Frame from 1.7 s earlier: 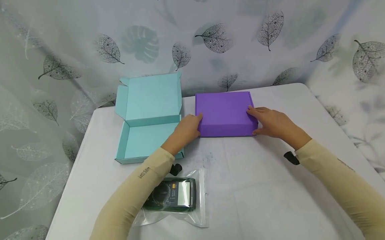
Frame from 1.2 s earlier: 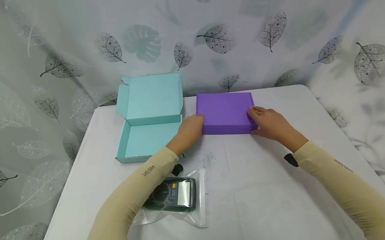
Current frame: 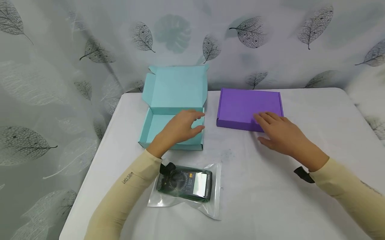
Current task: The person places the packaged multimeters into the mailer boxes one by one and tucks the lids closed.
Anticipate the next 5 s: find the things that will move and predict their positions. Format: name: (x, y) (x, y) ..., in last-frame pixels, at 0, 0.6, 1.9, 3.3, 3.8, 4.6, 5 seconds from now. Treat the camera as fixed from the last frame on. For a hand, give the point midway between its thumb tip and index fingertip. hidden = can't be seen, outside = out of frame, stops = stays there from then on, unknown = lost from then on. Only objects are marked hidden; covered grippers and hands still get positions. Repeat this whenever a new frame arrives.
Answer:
multimeter in clear plastic bag: (185, 185) (185, 185) (182, 174) (172, 116) (171, 119) (172, 123) (173, 125)
left hand: (207, 124) (201, 172) (196, 174) (181, 113) (182, 117) (185, 120) (186, 123)
right hand: (259, 128) (237, 129) (201, 116) (200, 115) (202, 115) (199, 119) (199, 120)

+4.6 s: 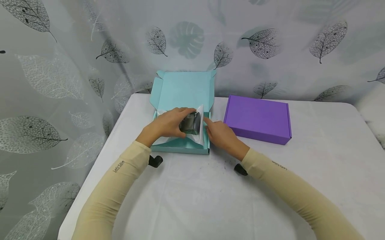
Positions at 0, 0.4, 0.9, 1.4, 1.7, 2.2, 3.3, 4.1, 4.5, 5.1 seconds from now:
left hand: (193, 123) (193, 126) (194, 130) (192, 129) (176, 107) (154, 96) (152, 100) (151, 100) (145, 94) (145, 97)
right hand: (206, 123) (207, 125) (208, 130) (205, 127) (210, 113) (212, 100) (213, 97) (210, 96) stops

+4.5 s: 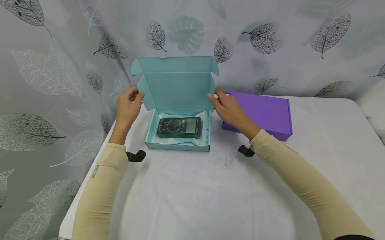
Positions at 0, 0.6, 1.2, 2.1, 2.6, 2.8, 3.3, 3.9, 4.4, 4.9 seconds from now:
teal mailer box: (179, 109) (178, 110) (178, 112) (177, 117) (177, 119) (177, 121) (176, 123) (176, 124) stops
left hand: (144, 91) (144, 93) (145, 93) (145, 97) (144, 100) (143, 100) (139, 97) (138, 104) (137, 111) (139, 113)
right hand: (210, 93) (211, 92) (211, 91) (209, 100) (209, 103) (209, 106) (209, 109) (209, 111) (209, 113) (209, 117)

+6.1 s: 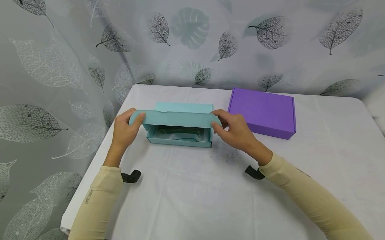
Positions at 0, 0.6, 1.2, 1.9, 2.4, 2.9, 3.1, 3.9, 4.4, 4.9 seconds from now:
left hand: (145, 117) (147, 122) (149, 125) (150, 129) (151, 130) (149, 132) (149, 131) (148, 133) stops
right hand: (212, 121) (210, 125) (209, 129) (210, 134) (210, 136) (210, 138) (209, 140) (211, 145) stops

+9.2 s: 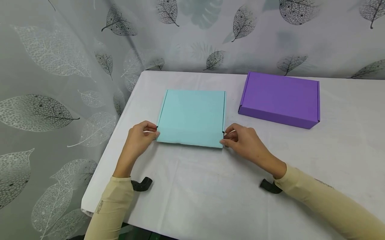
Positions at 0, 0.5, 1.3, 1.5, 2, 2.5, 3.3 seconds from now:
right hand: (225, 140) (225, 130) (222, 129) (222, 128) stops

